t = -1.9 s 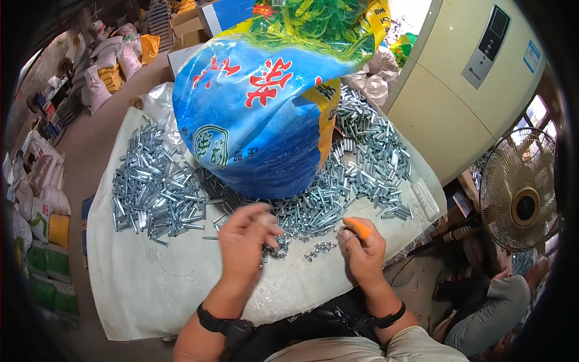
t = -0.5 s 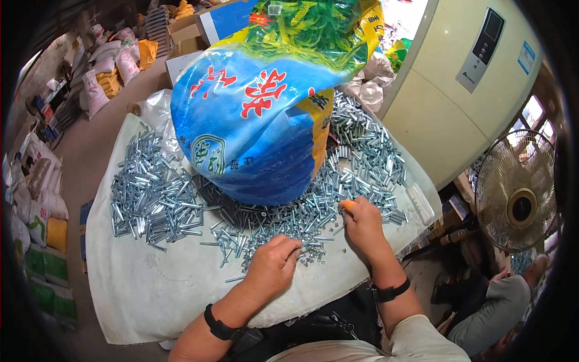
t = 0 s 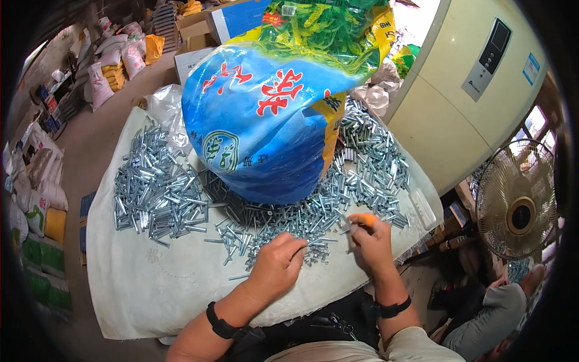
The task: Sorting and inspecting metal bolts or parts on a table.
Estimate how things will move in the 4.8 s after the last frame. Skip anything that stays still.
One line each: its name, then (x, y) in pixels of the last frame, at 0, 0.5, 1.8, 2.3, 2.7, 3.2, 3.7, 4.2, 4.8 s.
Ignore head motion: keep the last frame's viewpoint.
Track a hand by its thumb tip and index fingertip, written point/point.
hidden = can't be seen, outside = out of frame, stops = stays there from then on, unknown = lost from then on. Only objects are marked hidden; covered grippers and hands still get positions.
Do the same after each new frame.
silver bolt: (305, 246) (316, 254) (318, 260) (317, 260) (325, 266) (330, 262) (330, 262) (325, 257) (321, 263)
silver metal sleeve: (353, 228) (329, 251) (320, 260) (319, 259) (327, 265) (332, 261) (331, 261) (327, 256) (322, 262)
left hand: (302, 253)/(306, 246) (306, 258)/(309, 252) (310, 263)/(313, 256) (310, 266)/(317, 257) (319, 274)/(322, 264) (321, 271)/(326, 261) (323, 272)/(330, 260) (319, 266)/(323, 255) (317, 271)/(319, 263)
right hand: (353, 227)/(350, 221) (337, 249)/(333, 244) (335, 256)/(330, 250) (331, 261)/(326, 253) (337, 266)/(332, 256) (339, 259)/(334, 245) (332, 253)/(323, 243) (334, 254)/(324, 251) (328, 259)/(322, 257)

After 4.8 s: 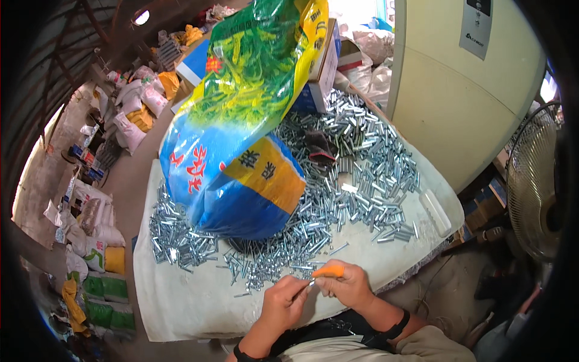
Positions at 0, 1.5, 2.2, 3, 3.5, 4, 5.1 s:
silver bolt: hidden hidden hidden hidden (295, 284) (306, 282) (313, 295)
silver metal sleeve: hidden hidden hidden hidden (373, 242) (324, 272) (312, 295)
left hand: (308, 290)/(309, 283) (304, 289)/(303, 281) (208, 259)/(203, 248) (292, 283)/(294, 271) (293, 287)/(291, 284) (299, 288)/(300, 285) (303, 300)/(307, 293)
right hand: (317, 280)/(314, 277) (303, 293)/(297, 268) (320, 278)/(317, 264) (377, 229)/(377, 221) (373, 252)/(374, 239) (327, 278)/(323, 266) (326, 287)/(327, 284)

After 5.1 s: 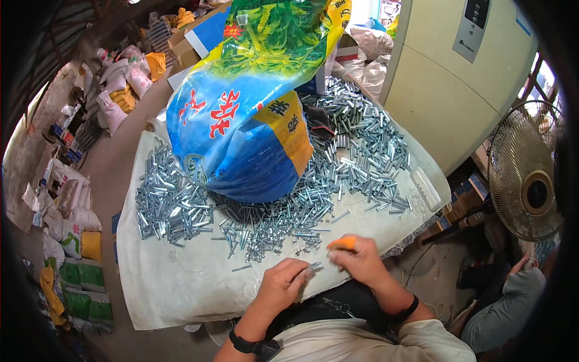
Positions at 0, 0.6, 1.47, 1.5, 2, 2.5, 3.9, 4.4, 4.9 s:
silver bolt: (315, 265) (310, 259) (306, 261) (306, 263) (306, 261) (299, 263) (303, 256) (283, 250) hidden
silver metal sleeve: (314, 266) (309, 260) (305, 262) (305, 264) (306, 262) (298, 264) (302, 258) (282, 251) hidden
left hand: (305, 272)/(309, 264) (303, 268)/(305, 261) (301, 268)/(303, 262) (300, 269)/(303, 263) (300, 267)/(301, 260) (294, 269)/(295, 263) (300, 265)/(299, 255) (282, 261)/(282, 252) (245, 270)/(246, 264)
right hand: (328, 257)/(327, 254) (337, 246)/(341, 248) (315, 257)/(308, 251) (314, 258)/(307, 253) (316, 258)/(311, 254) (308, 257)/(302, 252) (297, 266)/(291, 239) (292, 279)/(290, 246) (329, 236)/(326, 230)

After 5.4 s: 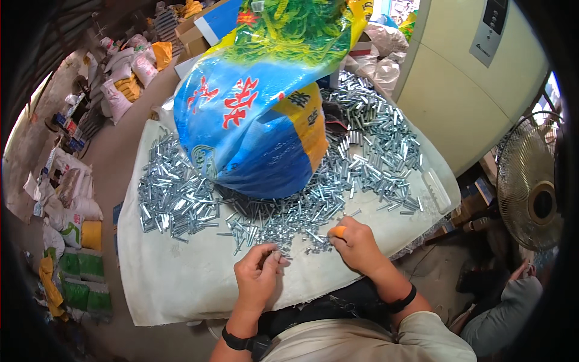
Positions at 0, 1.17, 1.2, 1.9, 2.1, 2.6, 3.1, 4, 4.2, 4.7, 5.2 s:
silver bolt: (274, 254) (316, 259) (317, 258) (314, 260) (319, 262) (308, 263) (308, 265) (308, 266) (309, 268) (302, 262) (297, 257)
silver metal sleeve: hidden (357, 228) (355, 230) (323, 255) (320, 261) (307, 264) (307, 265) (308, 266) (309, 267) (302, 261) (297, 256)
left hand: (278, 255)/(278, 248) (304, 265)/(306, 261) (305, 266)/(307, 260) (308, 270)/(310, 260) (312, 271)/(314, 261) (303, 267)/(303, 263) (304, 270)/(303, 265) (302, 273)/(303, 267) (302, 275)/(303, 267) (297, 269)/(297, 263) (294, 262)/(294, 256)
right hand: (334, 238)/(332, 233) (354, 234)/(355, 227) (348, 235)/(349, 229) (332, 259)/(327, 246) (322, 267)/(317, 258) (325, 254)/(328, 251) (335, 250)/(335, 246) (316, 259)/(310, 250) (316, 257)/(310, 251) (316, 260)/(314, 268) (309, 271)/(303, 241)

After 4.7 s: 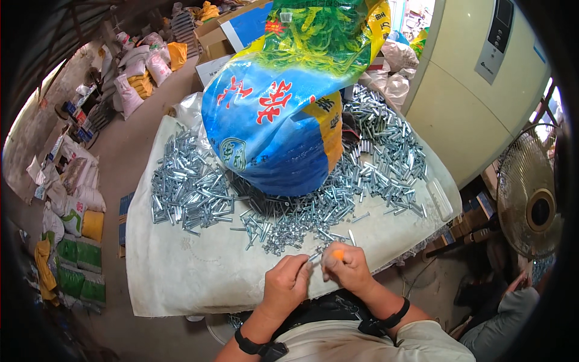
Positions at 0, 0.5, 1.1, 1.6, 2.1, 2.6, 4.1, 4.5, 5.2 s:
silver bolt: hidden hidden hidden hidden hidden (328, 247) (323, 261) stops
silver metal sleeve: (352, 237) (352, 237) (352, 237) (352, 237) (352, 237) (346, 237) (325, 260) (323, 261) (320, 261)
left hand: (307, 266)/(308, 260) (306, 259)/(306, 253) (287, 250)/(286, 245) (295, 251)/(299, 240) (322, 247)/(321, 243) (321, 255)/(324, 247) (317, 267)/(320, 261) stops
right hand: (327, 258)/(324, 266) (321, 266)/(315, 239) (305, 283)/(305, 250) (350, 241)/(350, 231) (357, 239)/(356, 231) (345, 245)/(340, 232) (397, 219)/(401, 213) (371, 227)/(376, 226) (340, 247)/(339, 241)

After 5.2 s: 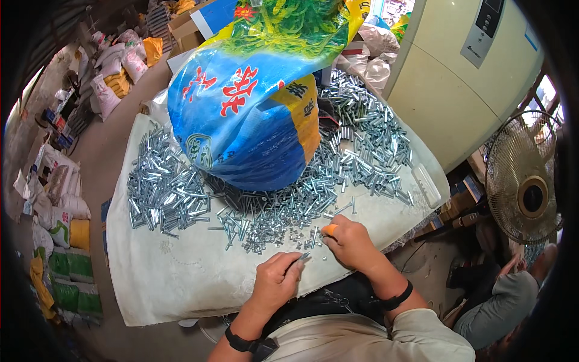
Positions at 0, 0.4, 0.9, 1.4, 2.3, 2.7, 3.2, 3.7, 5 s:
silver bolt: (304, 257) (304, 253) (302, 258) (303, 260) (299, 245) (291, 244) (295, 248) hidden (145, 243)
silver metal sleeve: (303, 258) (303, 254) (301, 259) (302, 261) (298, 246) (290, 245) (294, 250) hidden (145, 243)
left hand: (300, 264)/(302, 257) (301, 261)/(302, 253) (295, 266)/(299, 257) (295, 269)/(299, 260) (289, 257)/(290, 248) (283, 259)/(284, 248) (290, 259)/(290, 248) (173, 232)/(169, 222) (312, 239)/(316, 229)
right hand: (324, 240)/(323, 234) (322, 243)/(320, 239) (313, 254)/(307, 247) (309, 254)/(303, 240) (307, 251)/(296, 227) (301, 258)/(291, 229) (291, 264)/(289, 233) (328, 235)/(325, 228) (336, 231)/(330, 218)

